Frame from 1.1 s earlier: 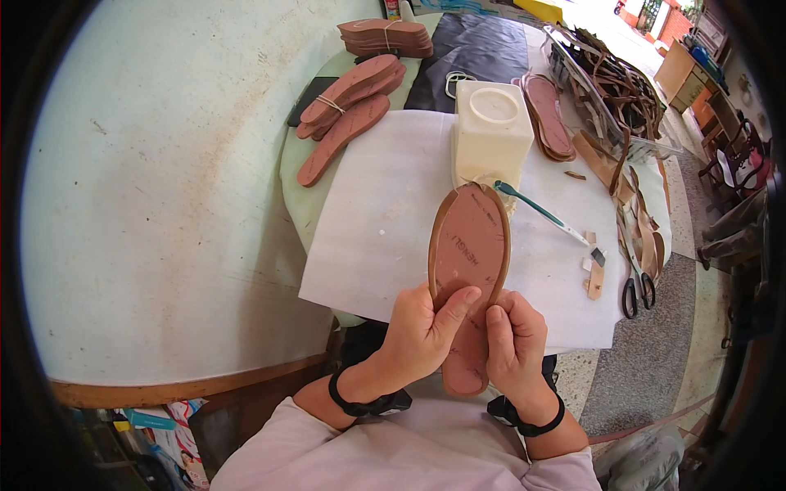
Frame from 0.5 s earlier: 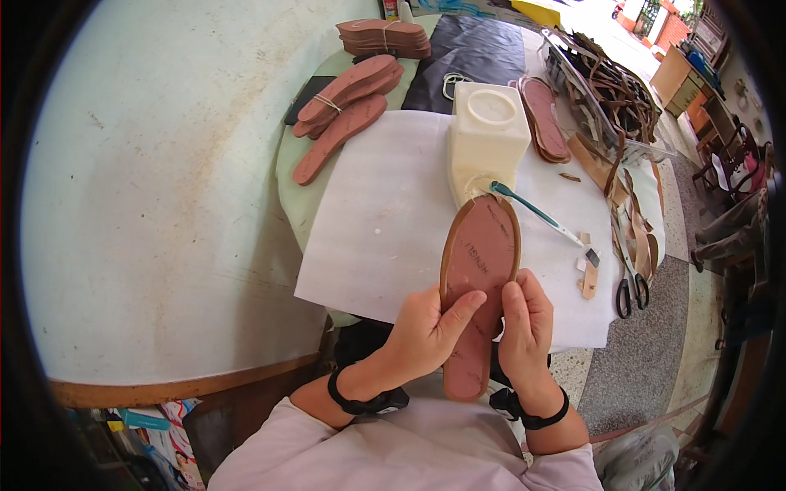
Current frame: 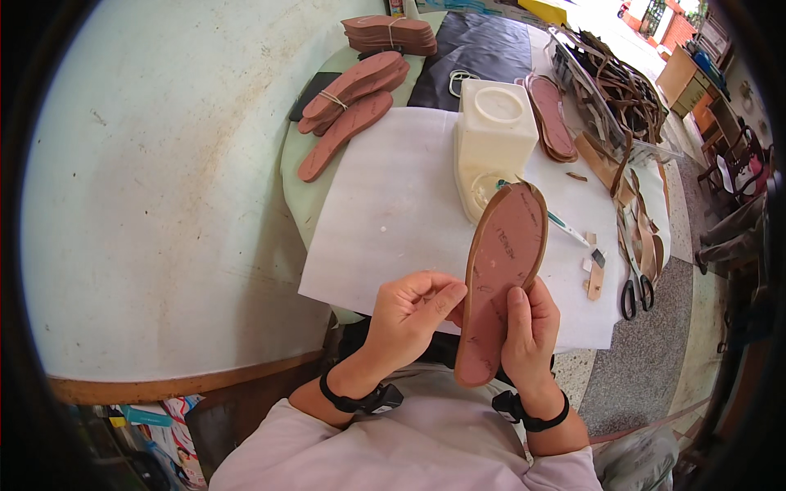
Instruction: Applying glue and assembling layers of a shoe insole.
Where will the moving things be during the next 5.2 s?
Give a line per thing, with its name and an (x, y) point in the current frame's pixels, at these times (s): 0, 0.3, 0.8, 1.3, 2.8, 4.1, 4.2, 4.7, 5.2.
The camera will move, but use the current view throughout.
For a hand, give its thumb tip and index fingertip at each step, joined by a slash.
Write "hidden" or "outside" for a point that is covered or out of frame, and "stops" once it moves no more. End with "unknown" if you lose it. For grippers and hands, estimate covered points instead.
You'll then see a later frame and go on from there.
pink insole with brown edge trim: (496, 280) (494, 282) (477, 301) (464, 314) (443, 312) (443, 308) (445, 309) (453, 308) (439, 286)
left hand: (459, 287)/(468, 287) (462, 287)/(468, 289) (445, 248)/(452, 248) (433, 239)/(441, 243) (408, 229)/(411, 243) (407, 239)/(412, 247) (408, 241)/(413, 249) (421, 246)/(426, 251) (405, 236)/(413, 245)
right hand: (515, 288)/(499, 281) (507, 292)/(496, 281) (487, 311)/(483, 305) (475, 319)/(481, 323) (453, 304)/(456, 311) (454, 298)/(459, 309) (455, 299)/(459, 310) (466, 296)/(464, 311) (455, 277)/(450, 291)

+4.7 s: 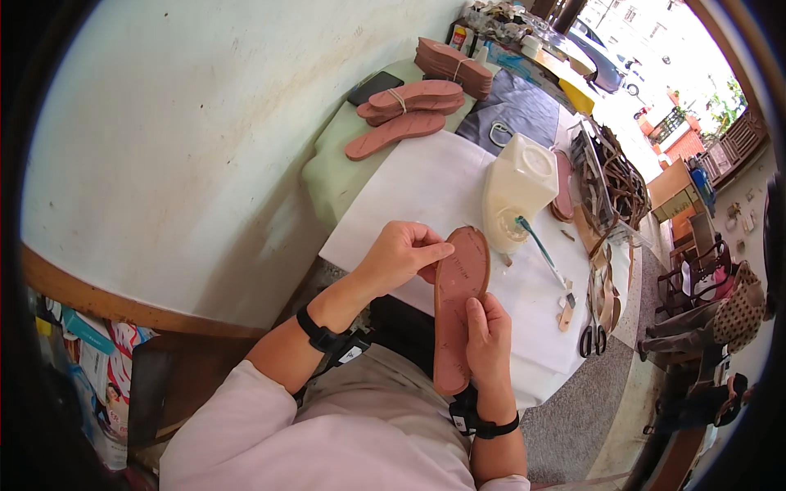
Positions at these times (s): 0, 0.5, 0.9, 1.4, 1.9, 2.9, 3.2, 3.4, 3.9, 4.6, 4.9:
pink insole with brown edge trim: (458, 307) (457, 283) (460, 269) (455, 264) (452, 264) (491, 259) (495, 257) (503, 255) (520, 256) (466, 270) (440, 248)
left hand: (451, 246)/(449, 252) (443, 233)/(443, 243) (447, 241)/(445, 253) (437, 259)/(434, 264) (431, 259)/(427, 266) (462, 288)/(460, 289) (466, 290)/(465, 291) (469, 297)/(465, 298) (467, 323)/(462, 323) (482, 260)/(489, 256) (456, 223)/(467, 226)
right hand: (470, 300)/(464, 313) (472, 278)/(463, 290) (477, 263)/(469, 277) (470, 266)/(462, 279) (465, 268)/(459, 278) (508, 262)/(495, 270) (511, 262)/(500, 268) (520, 260)/(506, 267) (534, 264)/(526, 273) (477, 281)/(464, 271) (443, 310)/(438, 322)

